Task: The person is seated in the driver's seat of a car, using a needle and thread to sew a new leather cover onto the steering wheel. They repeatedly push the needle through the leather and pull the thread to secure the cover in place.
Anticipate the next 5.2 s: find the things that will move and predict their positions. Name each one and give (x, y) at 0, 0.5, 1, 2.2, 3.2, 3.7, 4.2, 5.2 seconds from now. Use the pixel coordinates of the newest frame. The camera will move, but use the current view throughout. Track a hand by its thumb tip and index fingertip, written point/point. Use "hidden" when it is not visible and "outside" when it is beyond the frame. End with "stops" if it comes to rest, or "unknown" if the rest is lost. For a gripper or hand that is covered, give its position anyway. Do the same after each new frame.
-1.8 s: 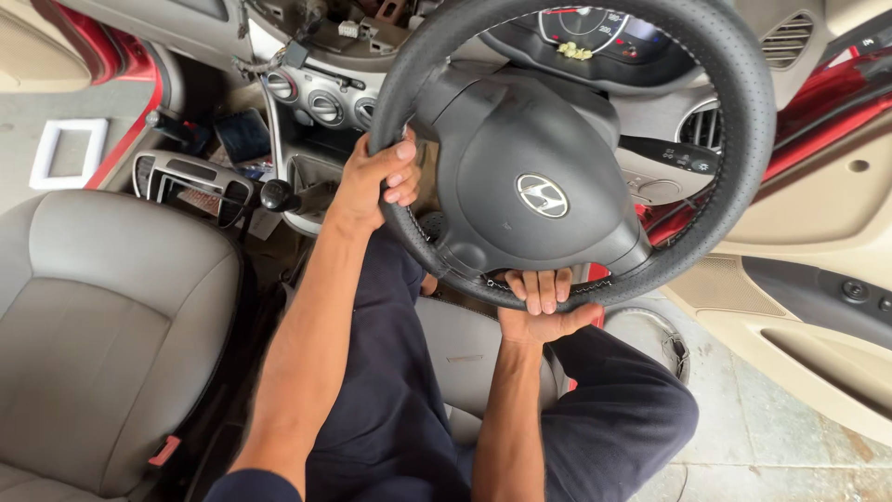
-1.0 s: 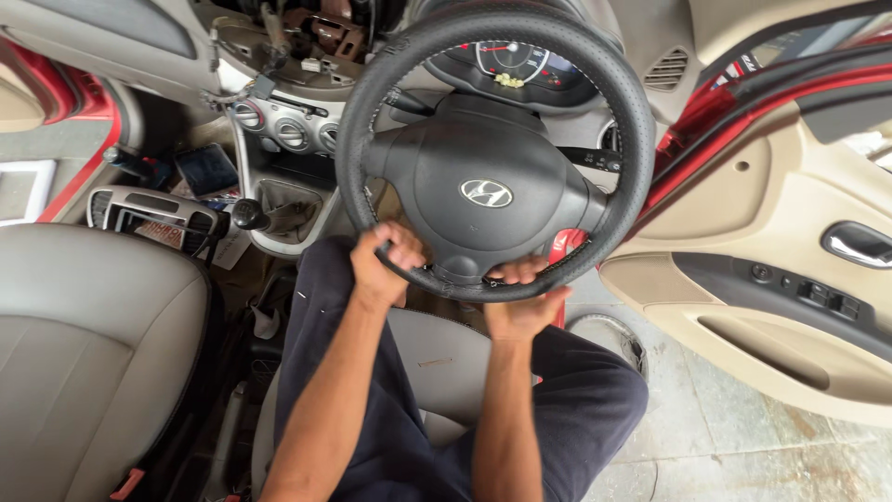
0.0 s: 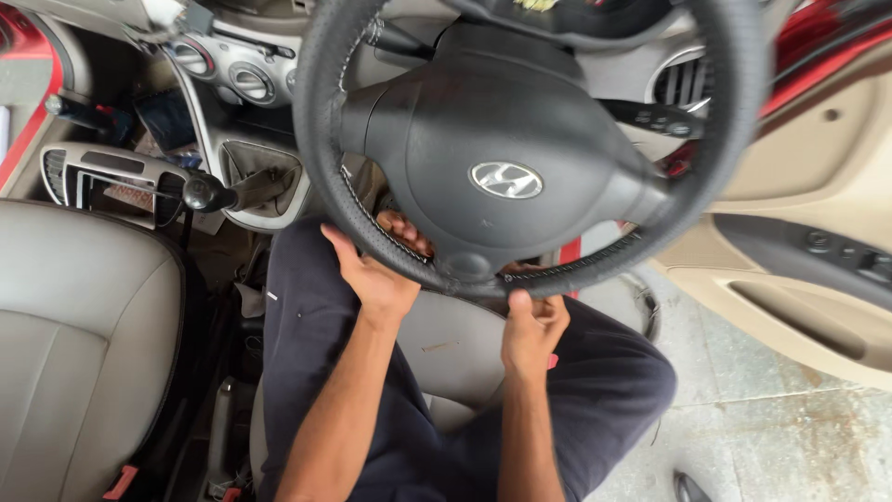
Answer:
black steering wheel with stitched leather cover: (519, 119) (524, 188) (526, 197) (533, 170) (537, 165) (548, 175) (530, 180) (541, 179)
small thin metal blade: (440, 346) hidden hidden hidden hidden hidden hidden (504, 282)
left hand: (342, 227)/(391, 228) (402, 240)/(425, 249) (413, 250)/(433, 258) (415, 257)/(435, 262) (417, 262)/(436, 264) (422, 264)/(439, 264) (427, 268)/(443, 268) (429, 273)/(445, 269)
right hand: (516, 289)/(525, 266) (506, 322)/(523, 307) (515, 323)/(536, 307) (498, 280)/(503, 273) (512, 272)/(518, 266) (462, 343)/(470, 322) (442, 345)/(444, 328) (512, 299)/(513, 284)

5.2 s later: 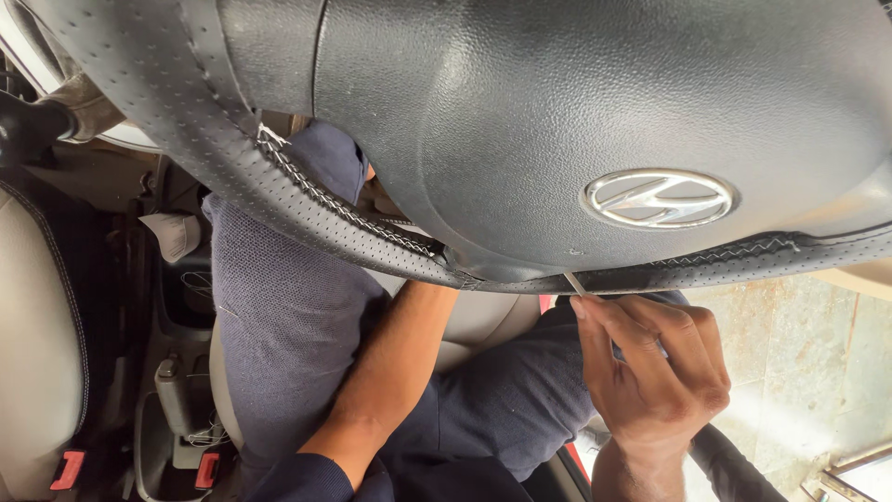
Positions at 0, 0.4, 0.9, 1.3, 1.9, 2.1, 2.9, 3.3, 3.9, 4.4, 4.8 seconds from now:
black steering wheel with stitched leather cover: (634, 91) (633, 95) (648, 98) (647, 102) (631, 105) (631, 104) (630, 107) (616, 104) (619, 114) (618, 120) (612, 121)
small thin metal blade: (576, 284) (576, 285) (572, 287) (569, 288) (566, 284) (550, 283) (607, 311) (595, 319) (594, 324) (571, 298) (562, 290)
left hand: (444, 237)/(464, 224) (446, 243)/(463, 229) (445, 246)/(462, 230) (447, 249)/(462, 230) (452, 253)/(467, 233) (454, 255)/(468, 234) (460, 260)/(473, 236) (464, 264)/(476, 237) (469, 271)/(481, 243) (469, 275)/(481, 244) (473, 278)/(483, 246)
right hand: (579, 300)/(593, 292) (573, 304)/(578, 289) (562, 290)/(587, 298) (555, 299)/(579, 303) (547, 295)/(577, 300) (539, 291)/(565, 297) (606, 320)/(636, 329) (582, 335)/(613, 316) (563, 347)/(600, 321) (575, 308)/(584, 314) (561, 294)/(564, 304)

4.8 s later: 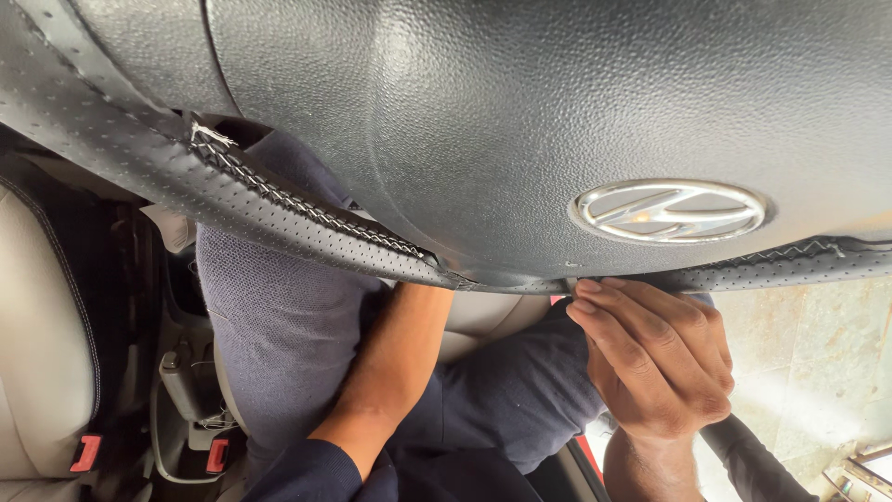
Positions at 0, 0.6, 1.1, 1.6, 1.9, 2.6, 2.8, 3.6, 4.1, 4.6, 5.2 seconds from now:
black steering wheel with stitched leather cover: (630, 98) (634, 95) (610, 79) (549, 14) outside outside outside outside (753, 19) (771, 16) outside
small thin metal blade: (573, 287) (571, 284) (616, 280) (632, 307) (741, 269) (562, 269) (559, 265) (531, 290) (513, 305) hidden hidden
left hand: (481, 271)/(491, 236) (485, 276)/(497, 237) (495, 280)/(507, 239) (538, 297)/(548, 249) (557, 261)/(554, 245) (428, 237)/(440, 240) (406, 189)/(407, 216) outside/(254, 135) (113, 114)/(288, 135) (44, 148)/(252, 136) (33, 159)/(203, 116)
right hand: (572, 291)/(575, 304) (590, 292)/(590, 306) (632, 295)/(642, 295) (655, 324)/(668, 321) (741, 276)/(737, 273) (559, 271)/(565, 259) (546, 281)/(550, 265) (583, 320)/(579, 251) (515, 298)/(508, 276) (445, 312)/(447, 301) (431, 359)/(438, 352)

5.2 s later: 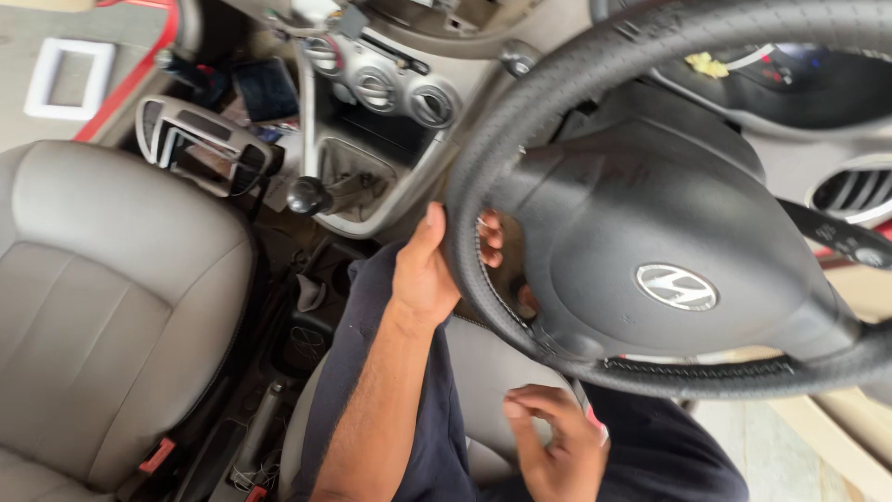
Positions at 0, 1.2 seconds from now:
black steering wheel with stitched leather cover: (697, 216) (676, 214)
right hand: (510, 402)/(518, 395) (476, 248)/(484, 266)

